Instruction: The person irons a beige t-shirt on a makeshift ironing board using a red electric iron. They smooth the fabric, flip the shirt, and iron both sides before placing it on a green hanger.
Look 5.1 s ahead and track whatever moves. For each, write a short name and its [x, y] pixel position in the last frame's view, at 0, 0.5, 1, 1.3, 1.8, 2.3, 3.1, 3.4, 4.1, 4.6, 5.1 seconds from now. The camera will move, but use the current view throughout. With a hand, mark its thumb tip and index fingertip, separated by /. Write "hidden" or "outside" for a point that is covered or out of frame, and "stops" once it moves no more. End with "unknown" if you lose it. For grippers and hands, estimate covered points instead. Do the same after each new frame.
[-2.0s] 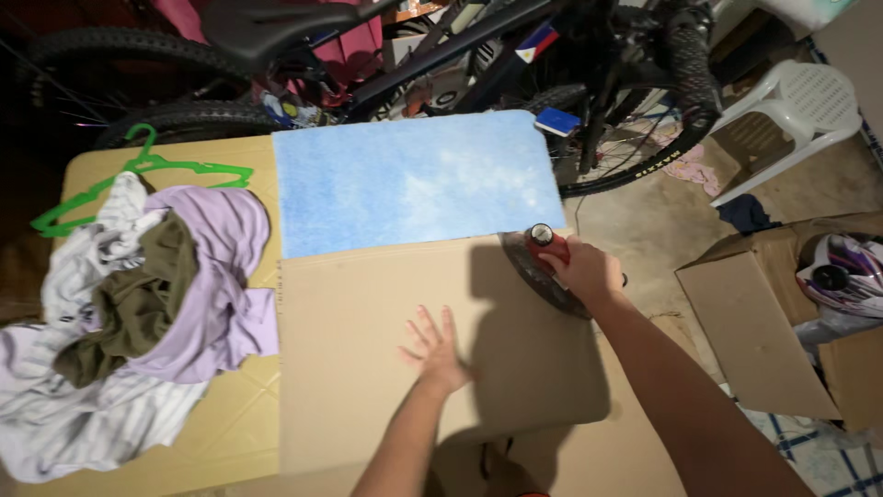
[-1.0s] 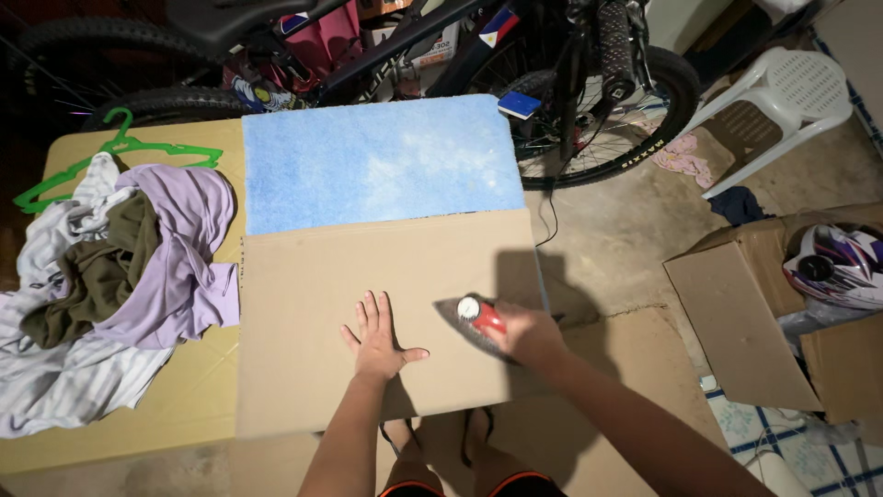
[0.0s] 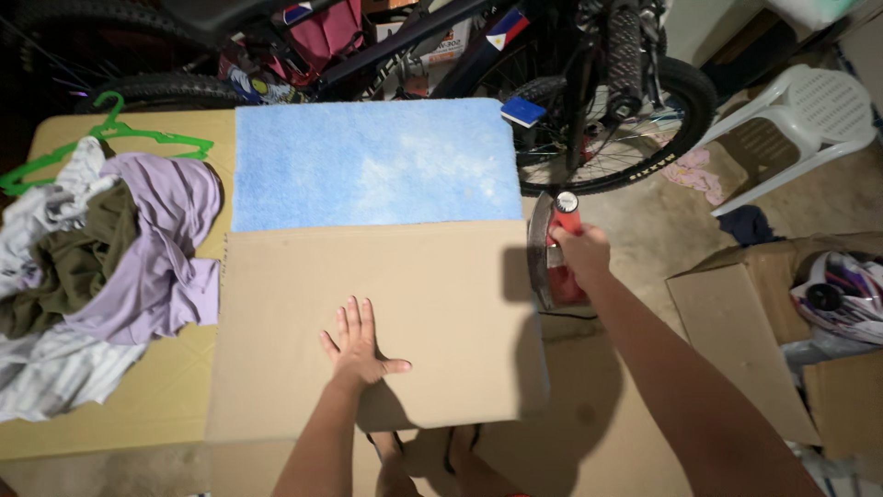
red electric iron: [560, 253] [470, 363] [435, 297] [487, 248] [423, 310] [304, 381] [311, 387] [307, 384] [281, 363] [284, 353] [290, 339]
left hand: [410, 373]/[361, 300] [419, 372]/[341, 343] [386, 409]/[312, 376] [376, 405]/[302, 370] [311, 397]/[280, 378] [269, 435]/[244, 394] [266, 436]/[245, 392] [256, 425]/[248, 412] [253, 413]/[242, 404] [259, 408]/[220, 393] [296, 390]/[251, 360]
right hand: [557, 228]/[564, 233] [465, 372]/[470, 355] [417, 299]/[438, 283] [471, 227]/[496, 227] [406, 315]/[416, 293] [292, 394]/[311, 359] [296, 401]/[323, 369] [294, 395]/[315, 364] [264, 372]/[289, 346] [275, 368]/[290, 333] [303, 336]/[297, 320]

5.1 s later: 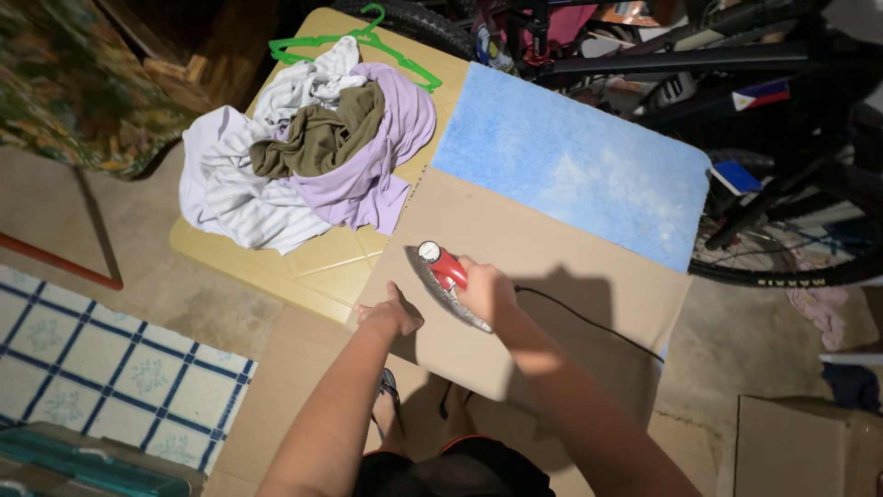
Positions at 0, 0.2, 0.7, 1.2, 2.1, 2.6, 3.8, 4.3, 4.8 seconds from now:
red electric iron: [447, 282] [453, 271] [463, 235] [463, 237] [464, 210] [479, 201] [549, 345] [487, 346] [479, 373]
left hand: [420, 325]/[388, 281] [433, 321]/[385, 283] [425, 309]/[369, 271] [445, 320]/[399, 255] [443, 328]/[397, 259] [441, 328]/[396, 258] [398, 335]/[388, 289] [385, 353]/[381, 294] [365, 354]/[375, 297]
right hand: [460, 284]/[459, 268] [467, 273]/[467, 257] [480, 232]/[477, 219] [460, 241]/[476, 224] [456, 207]/[478, 201] [469, 191]/[489, 197] [546, 342]/[566, 336] [475, 351]/[510, 349] [477, 388]/[507, 372]

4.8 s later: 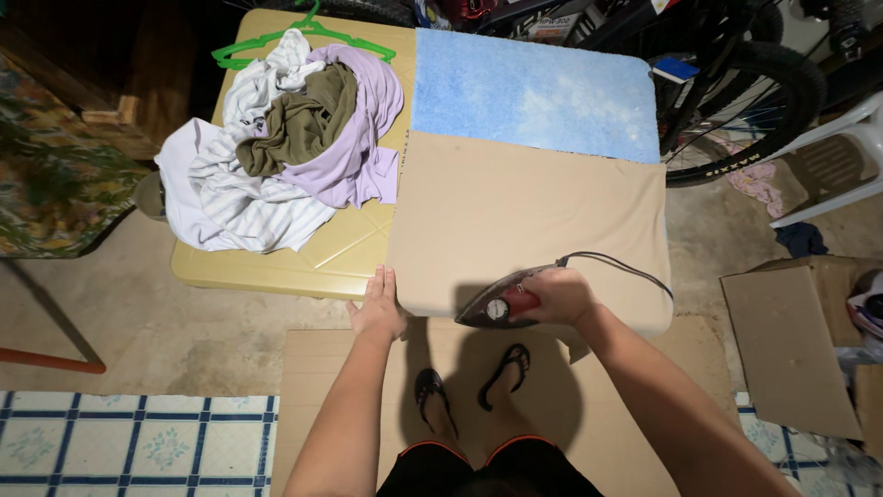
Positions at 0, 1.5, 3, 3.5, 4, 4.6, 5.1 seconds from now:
red electric iron: [509, 302] [520, 260] [626, 271] [622, 304] [613, 307] [594, 318] [592, 275]
left hand: [396, 325]/[388, 271] [380, 326]/[366, 280] [520, 296]/[496, 240] [490, 311]/[456, 269] [457, 326]/[435, 286] [445, 324]/[421, 289] [447, 317]/[406, 295]
right hand: [512, 315]/[532, 293] [509, 258]/[538, 250] [621, 271]/[642, 267] [619, 311]/[641, 303] [606, 315]/[632, 306] [592, 327]/[610, 309] [590, 277]/[614, 263]

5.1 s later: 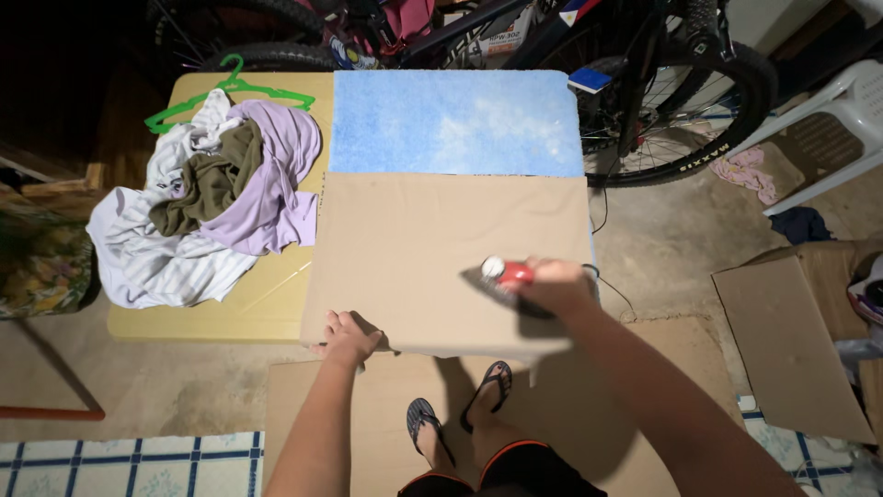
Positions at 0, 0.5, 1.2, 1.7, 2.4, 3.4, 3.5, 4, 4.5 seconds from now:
red electric iron: [510, 283] [555, 239] [547, 239] [556, 206] [534, 239] [485, 229] [476, 215] [466, 197] [460, 191]
left hand: [380, 335]/[342, 315] [448, 263]/[421, 236] [459, 218]/[455, 190] [466, 220]/[451, 183] [449, 240]/[429, 214] [424, 270]/[382, 237] [422, 270]/[375, 235] [414, 274]/[365, 222] [399, 256]/[353, 219]
right hand: [507, 286]/[533, 269] [546, 238]/[576, 235] [546, 241]/[566, 229] [551, 202]/[580, 197] [535, 235]/[536, 221] [482, 237]/[490, 214] [468, 217]/[485, 201] [453, 197]/[479, 183] [453, 201]/[473, 187]

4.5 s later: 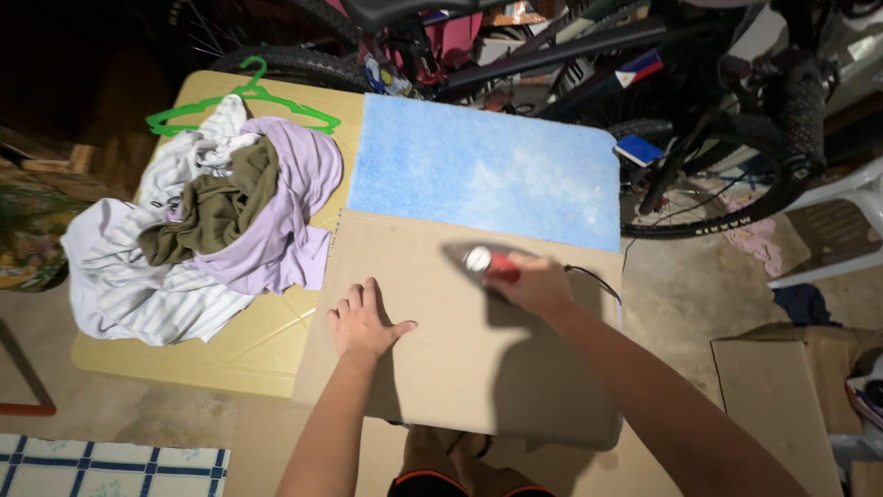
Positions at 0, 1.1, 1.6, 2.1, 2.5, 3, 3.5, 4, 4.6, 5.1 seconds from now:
red electric iron: [494, 271] [456, 251] [447, 252] [529, 252] [554, 317] [574, 274] [620, 250] [565, 342] [597, 346] [551, 400]
left hand: [415, 328]/[367, 277] [392, 300]/[365, 225] [390, 299]/[358, 221] [391, 304]/[361, 237] [494, 330]/[441, 287] [507, 366]/[441, 301] [510, 373]/[445, 310] [500, 391]/[458, 351] [455, 406]/[421, 380] [450, 396]/[425, 385]
right hand: [485, 282]/[508, 267] [445, 249]/[476, 245] [437, 253]/[467, 247] [519, 246]/[543, 245] [556, 326]/[568, 302] [567, 274]/[587, 255] [609, 247]/[633, 239] [558, 334]/[573, 326] [587, 325]/[604, 326] [541, 393]/[562, 379]

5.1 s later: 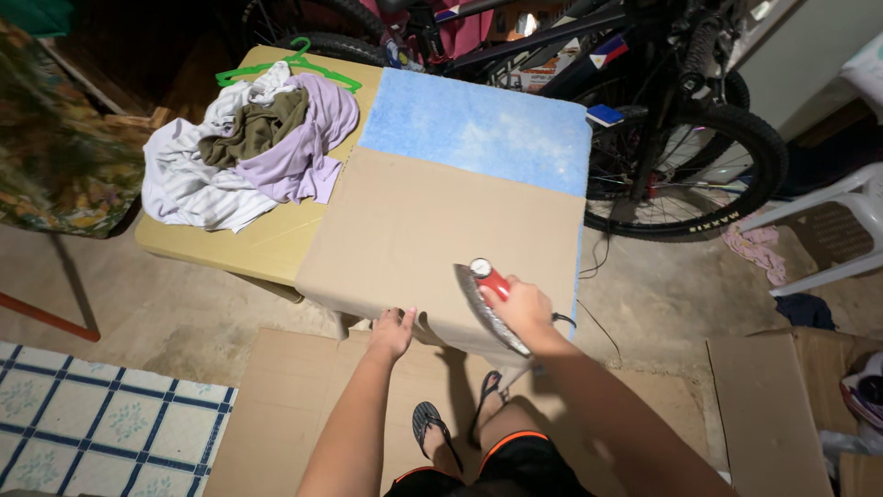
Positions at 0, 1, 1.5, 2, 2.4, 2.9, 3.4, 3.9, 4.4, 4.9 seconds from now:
red electric iron: [493, 301] [494, 263] [353, 254] [469, 262] [382, 255] [378, 220] [427, 244] [422, 244] [403, 282] [371, 260]
left hand: [413, 308]/[396, 306] [365, 288]/[350, 273] [311, 293]/[313, 267] [317, 277]/[319, 274] [316, 273]/[316, 277] [311, 274]/[310, 277] [329, 277]/[322, 261] [315, 290]/[314, 274] [303, 297]/[307, 268] [303, 300]/[310, 280]
right hand: [482, 290]/[505, 287] [495, 239]/[502, 249] [352, 241]/[370, 244] [467, 236]/[486, 252] [374, 250]/[392, 249] [372, 214]/[392, 212] [417, 242]/[433, 231] [415, 228]/[438, 231] [395, 279]/[416, 279] [364, 244]/[389, 246]

